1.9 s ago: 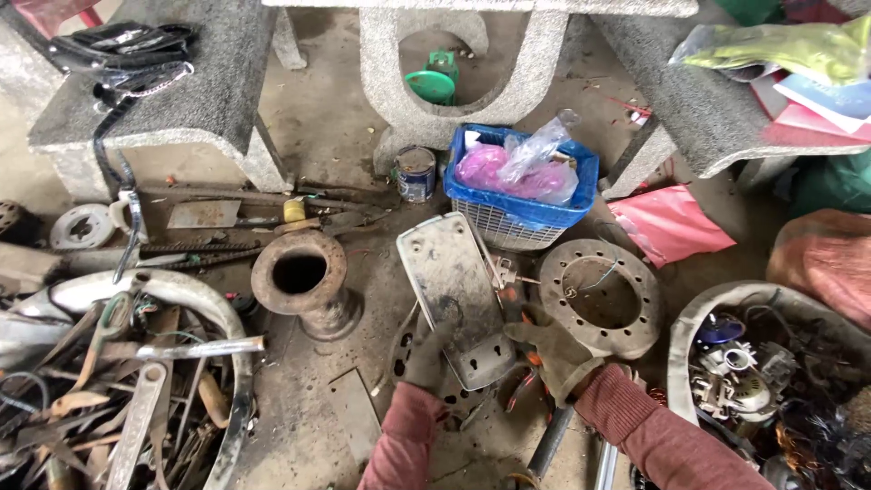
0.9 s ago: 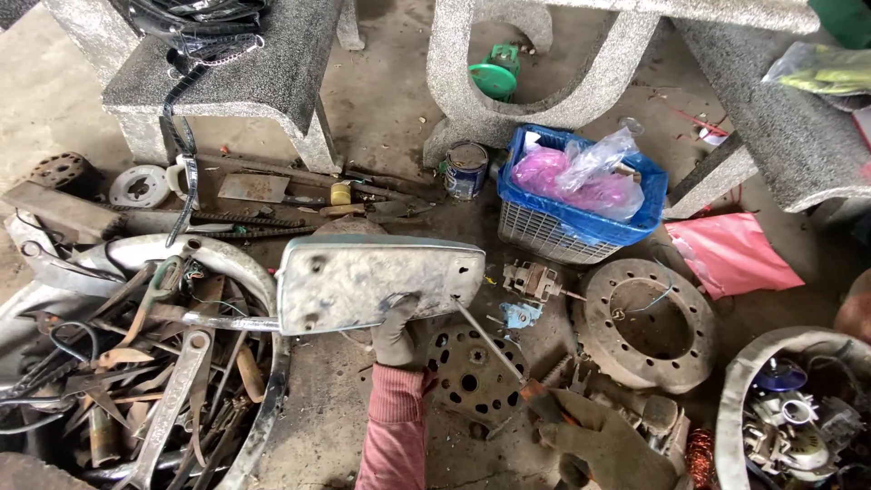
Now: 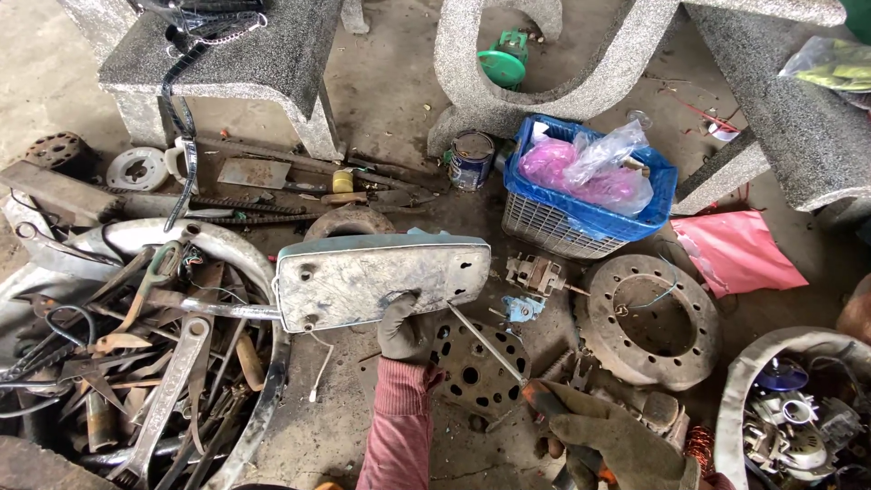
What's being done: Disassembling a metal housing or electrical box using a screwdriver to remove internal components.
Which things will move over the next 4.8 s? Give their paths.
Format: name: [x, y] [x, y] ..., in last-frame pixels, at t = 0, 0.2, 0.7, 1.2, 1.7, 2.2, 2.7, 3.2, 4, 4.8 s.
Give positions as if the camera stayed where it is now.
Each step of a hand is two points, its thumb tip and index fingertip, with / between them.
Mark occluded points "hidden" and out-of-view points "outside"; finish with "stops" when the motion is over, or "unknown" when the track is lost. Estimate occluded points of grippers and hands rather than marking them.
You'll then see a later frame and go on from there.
rectangular metal housing with light blue sides: [381, 280] [382, 281] [382, 284] [378, 286] [376, 293] [388, 291] [391, 287] [430, 302] [440, 309] [436, 310]
orange and black screwdriver: [532, 389] [533, 388] [529, 387] [527, 390] [515, 394] [525, 386] [535, 357] [541, 364] [535, 368] [529, 369]
left hand: [407, 303]/[411, 297] [416, 308]/[416, 302] [421, 303]/[420, 309] [412, 308]/[417, 304] [381, 311]/[390, 274] [406, 303]/[408, 278] [404, 298]/[413, 283] [434, 313]/[442, 304] [443, 315]/[442, 314] [441, 312]/[440, 318]
right hand: [552, 421]/[536, 395] [554, 419]/[540, 392] [553, 417]/[539, 394] [553, 419]/[535, 396] [541, 413]/[526, 399] [533, 426]/[532, 371] [584, 377]/[584, 346] [574, 382]/[582, 364] [555, 388]/[575, 371] [553, 386]/[557, 365]

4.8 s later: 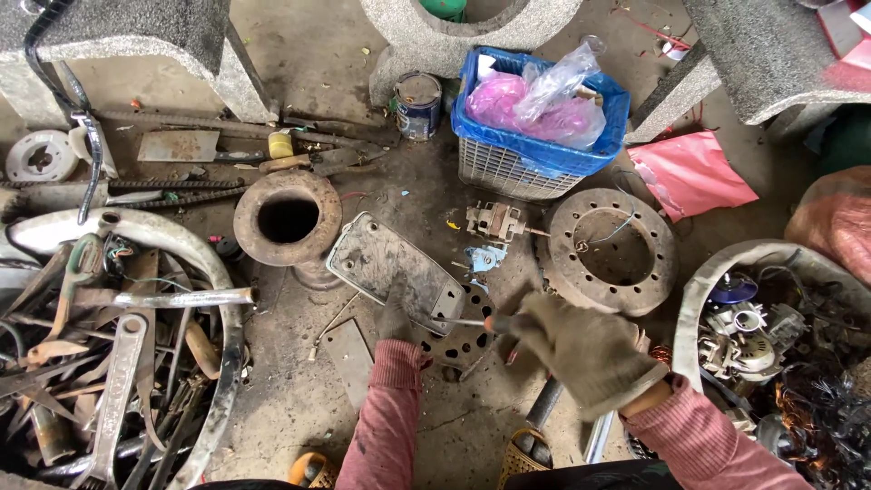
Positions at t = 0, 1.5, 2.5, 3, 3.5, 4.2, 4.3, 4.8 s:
rectangular metal housing with light blue sides: [396, 274] [398, 273] [396, 273] [402, 276] [437, 257] [447, 251] [447, 251] [460, 245]
left hand: [400, 276]/[402, 282] [401, 277]/[401, 276] [402, 275]/[408, 280] [404, 277]/[408, 274] [455, 273]/[475, 274] [461, 278]/[470, 271] [462, 279]/[463, 268] [474, 276]/[465, 262]
right hand: [515, 338]/[519, 316] [528, 336]/[513, 327] [513, 348]/[510, 311] [534, 319]/[535, 307] [492, 320]/[494, 312] [486, 322]/[486, 315] [490, 330]/[495, 324] [498, 341]/[491, 333]

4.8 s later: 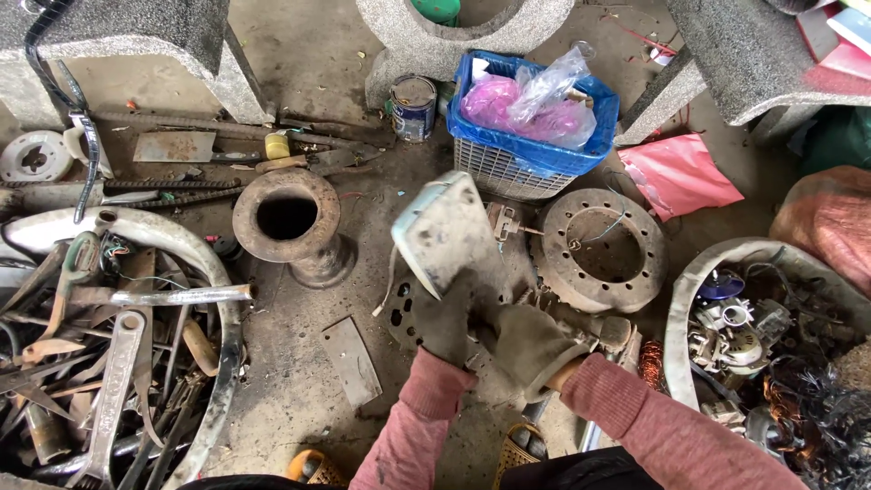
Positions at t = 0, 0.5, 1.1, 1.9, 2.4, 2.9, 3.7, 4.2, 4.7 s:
rectangular metal housing with light blue sides: [452, 245] [454, 240] [447, 242] [443, 242] [446, 242] [450, 252] [652, 306] [410, 252] [375, 260]
orange and black screwdriver: hidden hidden hidden hidden hidden hidden outside [601, 319] [457, 328]
left hand: [466, 275]/[457, 262] [469, 273]/[458, 257] [462, 273]/[454, 262] [457, 272]/[450, 258] [460, 273]/[459, 264] [458, 274]/[471, 261] [645, 349]/[643, 329] [420, 278]/[426, 260] [372, 272]/[381, 256]
right hand: [489, 339]/[483, 333] [475, 338]/[476, 327] [490, 342]/[492, 340] [468, 340]/[483, 332] [473, 335]/[484, 318] [555, 311]/[563, 302] outside [825, 265]/[788, 249] [482, 352]/[475, 299]

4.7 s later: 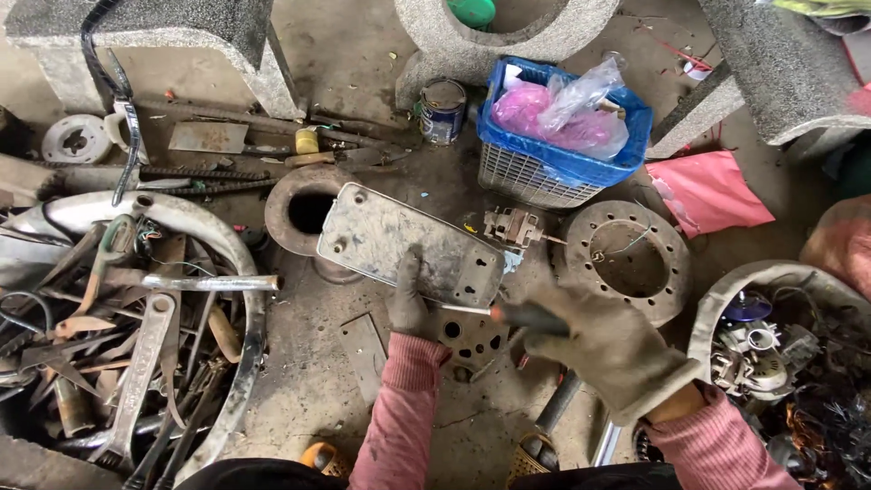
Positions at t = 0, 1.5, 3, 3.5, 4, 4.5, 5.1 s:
rectangular metal housing with light blue sides: [410, 248] [407, 261] [393, 268] stops
orange and black screwdriver: [498, 313] [515, 340] [495, 335] [500, 332] [501, 334] [504, 328] [498, 322]
left hand: [407, 258]/[413, 245] [411, 280]/[401, 265] [391, 281]/[392, 282] [396, 277]/[393, 281] stops
right hand: [522, 338]/[518, 286] [528, 364]/[521, 344] [505, 357]/[511, 334] [511, 363]/[519, 339] [513, 348]/[519, 339] [517, 339]/[519, 329] [514, 341]/[514, 326]

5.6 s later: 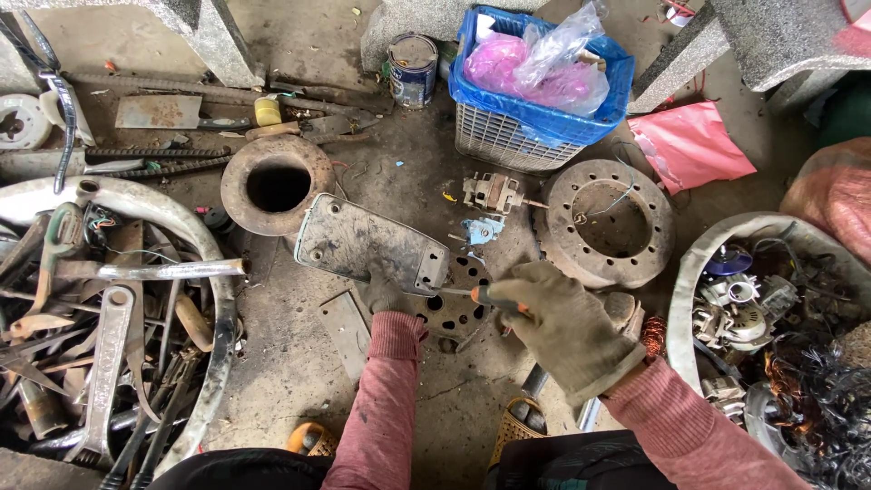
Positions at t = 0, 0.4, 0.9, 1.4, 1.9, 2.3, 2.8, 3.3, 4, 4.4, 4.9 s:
rectangular metal housing with light blue sides: [372, 245] [373, 245] [373, 245] [370, 245] [369, 244] [370, 246] [368, 245] [370, 246] [379, 241] [417, 235] [436, 235]
orange and black screwdriver: [478, 294] [475, 295] [486, 294] [480, 289] [480, 289] [484, 290] [489, 306] [487, 282] [523, 291] hidden hidden
left hand: [368, 257]/[380, 262] [370, 253]/[366, 254] [370, 254]/[366, 258] [367, 257]/[360, 265] [367, 253]/[365, 253] [368, 252]/[363, 261] [366, 253]/[370, 258] [368, 259]/[372, 254] [372, 257]/[376, 246] [417, 250]/[425, 245] [443, 261]/[450, 244]
right hand: [500, 316]/[496, 290] [491, 312]/[489, 291] [492, 308]/[496, 274] [504, 305]/[505, 283] [508, 310]/[503, 299] [504, 304]/[505, 287] [497, 303]/[512, 290] [519, 295]/[516, 268] [537, 273]/[546, 256] [493, 303]/[497, 295] [515, 298]/[500, 284]

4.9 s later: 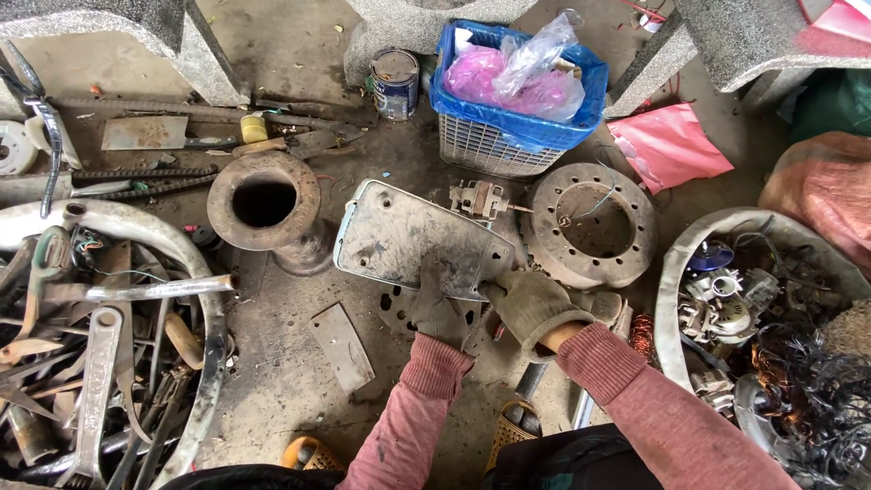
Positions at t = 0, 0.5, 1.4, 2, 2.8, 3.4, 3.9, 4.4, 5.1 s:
rectangular metal housing with light blue sides: [423, 242] [414, 235] [421, 238] [413, 235] [419, 236] [419, 234] [419, 235] [418, 235] [408, 232]
left hand: [431, 268]/[437, 250] [415, 258]/[432, 250] [427, 261]/[448, 253] [413, 258]/[426, 246] [421, 258]/[444, 251] [417, 256]/[440, 250] [421, 257]/[443, 251] [421, 259]/[436, 248] [409, 260]/[422, 245]
right hand: [502, 302]/[487, 288] [480, 305]/[491, 294] [481, 301]/[485, 280] [482, 302]/[499, 289] [482, 307]/[485, 298] [480, 302]/[490, 301] [485, 302]/[493, 300] stops

